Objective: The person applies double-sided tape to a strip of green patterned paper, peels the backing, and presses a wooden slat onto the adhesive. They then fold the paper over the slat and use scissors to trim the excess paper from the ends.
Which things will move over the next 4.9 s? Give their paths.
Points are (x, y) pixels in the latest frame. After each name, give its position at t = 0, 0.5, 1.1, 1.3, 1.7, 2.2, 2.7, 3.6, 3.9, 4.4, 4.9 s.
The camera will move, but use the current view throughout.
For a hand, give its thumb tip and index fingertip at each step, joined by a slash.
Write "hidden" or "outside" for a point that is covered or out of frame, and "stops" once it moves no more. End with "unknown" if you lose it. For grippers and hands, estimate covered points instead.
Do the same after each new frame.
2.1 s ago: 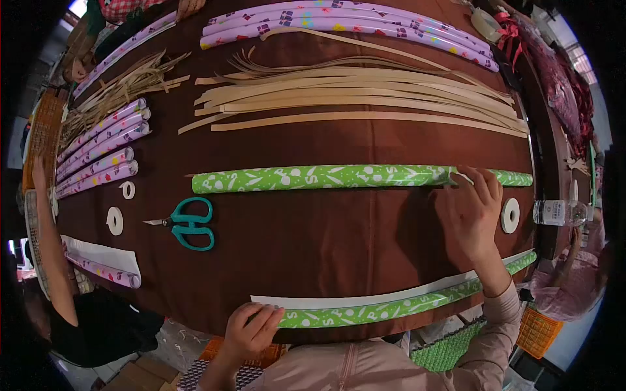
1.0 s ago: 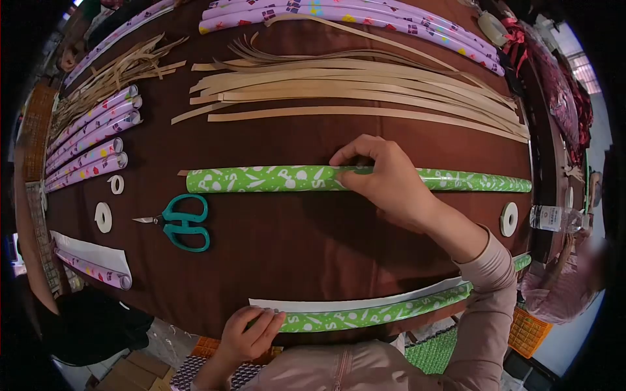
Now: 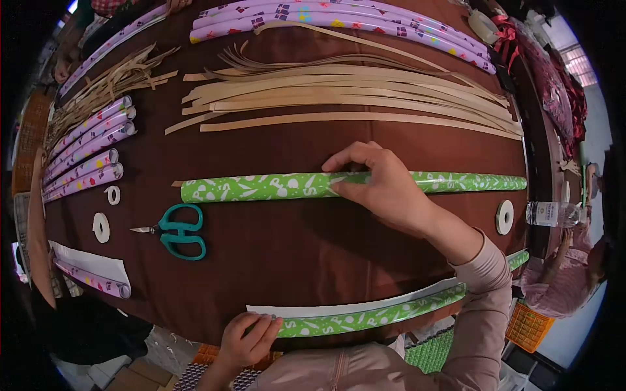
white double-sided tape roll: (505, 217) (505, 217) (505, 217) (505, 217) (505, 217) (505, 217) (505, 217) (495, 223) (295, 331) (298, 327) (311, 338)
right hand: (339, 185)/(333, 170) (429, 157)/(419, 125) (456, 211)/(460, 178) (449, 217)/(465, 191) (441, 222)/(458, 206) (436, 226)/(455, 209) (431, 226)/(454, 202) (494, 236)/(488, 235) (308, 335)/(305, 332) (314, 350)/(303, 336) (320, 363)/(313, 348)

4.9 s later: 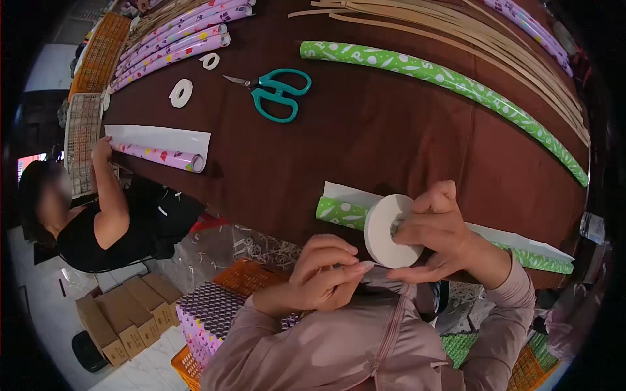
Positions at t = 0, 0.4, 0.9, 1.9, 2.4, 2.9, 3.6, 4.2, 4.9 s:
white double-sided tape roll: (395, 231) (412, 235) (425, 238) (428, 211) (428, 210) (445, 219) (468, 232) (512, 253) (507, 242)
left hand: (367, 263)/(364, 263) (344, 225)/(334, 224) (334, 201)/(320, 198) (329, 189)/(311, 187) (331, 188)/(314, 187) (326, 181)/(315, 181) (328, 186)/(320, 178) (325, 186)/(317, 180) (324, 183)/(314, 181)
right hand: (392, 271)/(398, 239) (395, 266)/(405, 245) (411, 242)/(415, 231) (409, 212)/(417, 214) (411, 217)/(419, 219) (408, 214)/(413, 208) (451, 229)/(474, 205) (492, 247)/(517, 237) (491, 235)/(514, 229)

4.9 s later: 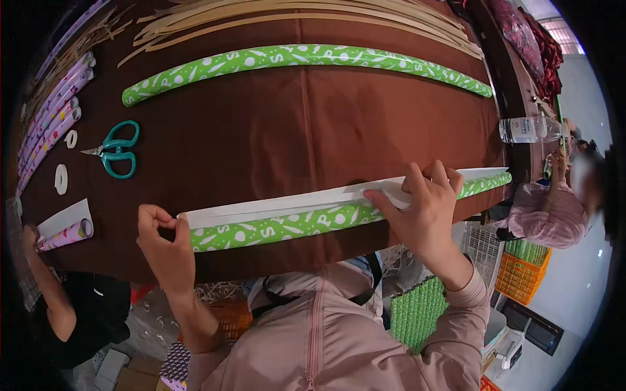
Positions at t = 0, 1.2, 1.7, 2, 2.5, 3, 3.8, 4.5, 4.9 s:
white double-sided tape roll: (400, 193) (388, 189) (385, 188) (384, 188) (384, 188) (384, 188) (381, 188) (401, 191) (472, 189)
left hand: (180, 218)/(168, 221) (178, 215)/(166, 223) (175, 223)/(171, 215) (252, 242)/(248, 209) (231, 249)/(222, 217) (278, 241)/(264, 209) (337, 226)/(327, 198) (359, 227)/(348, 200) (360, 225)/(350, 190)
right hand: (375, 194)/(401, 177) (369, 187)/(390, 161) (370, 185)/(387, 153) (370, 184)/(389, 153) (370, 184)/(390, 154) (370, 185)/(390, 154) (368, 186)/(388, 157) (385, 194)/(406, 163) (454, 190)/(474, 170)

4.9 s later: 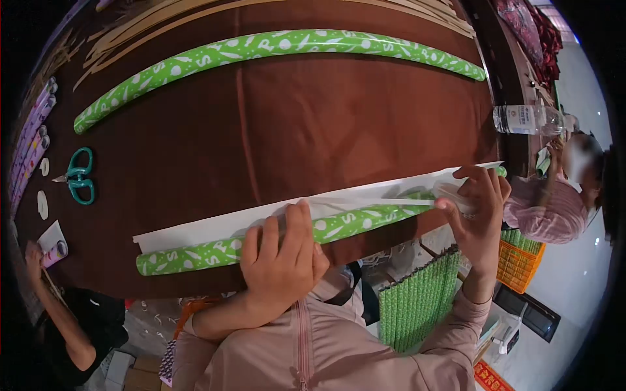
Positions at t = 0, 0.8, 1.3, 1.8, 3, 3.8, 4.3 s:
white double-sided tape roll: (455, 199) (447, 182) (438, 180) (437, 181) (414, 197) (361, 211) (441, 192)
green patterned paper roll with loose white flap: (323, 225) (323, 225) (323, 225) (323, 225) (293, 227) (261, 248) (257, 241)
left hand: (312, 245)/(300, 205) (308, 243)/(297, 204) (318, 238)/(308, 204) (382, 225)/(368, 193) (358, 243)/(367, 212) (307, 251)/(309, 222) (305, 246)/(308, 220)
right hand: (431, 201)/(459, 175) (425, 177)/(449, 161) (421, 174)/(448, 153) (422, 175)/(450, 152) (386, 191)/(422, 169) (340, 214)/(371, 177) (410, 193)/(448, 165)

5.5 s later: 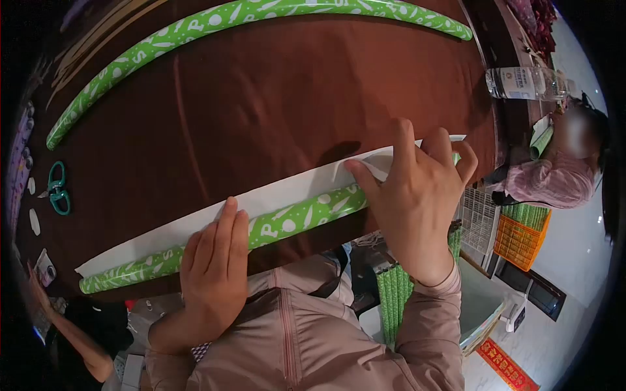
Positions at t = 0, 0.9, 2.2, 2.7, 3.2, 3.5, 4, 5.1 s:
white double-sided tape roll: (385, 166) (382, 166) (451, 147) (442, 146) (444, 148) (453, 150) (493, 153) (487, 142)
left hand: (239, 244)/(240, 214) (364, 220)/(335, 178) (353, 216)/(341, 170) (375, 205)/(364, 166) (418, 196)/(402, 161) (413, 194)/(398, 161) (409, 197)/(398, 157) (410, 194)/(405, 149)
right hand: (364, 164)/(397, 120) (359, 161)/(392, 122) (424, 145)/(460, 122) (423, 142)/(453, 112) (421, 145)/(449, 118) (433, 150)/(464, 121) (475, 150)/(496, 134) (468, 132)/(490, 125)

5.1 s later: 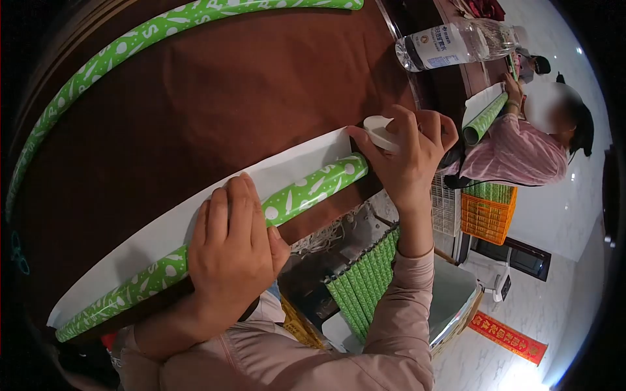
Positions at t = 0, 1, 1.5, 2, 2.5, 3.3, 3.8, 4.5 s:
white double-sided tape roll: (387, 134) (378, 137) (391, 138) (393, 122) (401, 114) (380, 113) (376, 128) (367, 165)
left hand: (263, 230)/(244, 177) (327, 158)/(322, 142) (338, 113)/(343, 103) (343, 125)/(355, 111) (343, 129)/(353, 110) (342, 122)/(345, 102) (360, 76)/(349, 79) (417, 259)/(396, 246)
right hand: (356, 126)/(386, 110) (356, 129)/(379, 103) (367, 136)/(391, 119) (369, 136)/(377, 124) (353, 138)/(362, 130) (356, 137)/(366, 128) (368, 117)/(377, 88) (237, 234)/(211, 215)

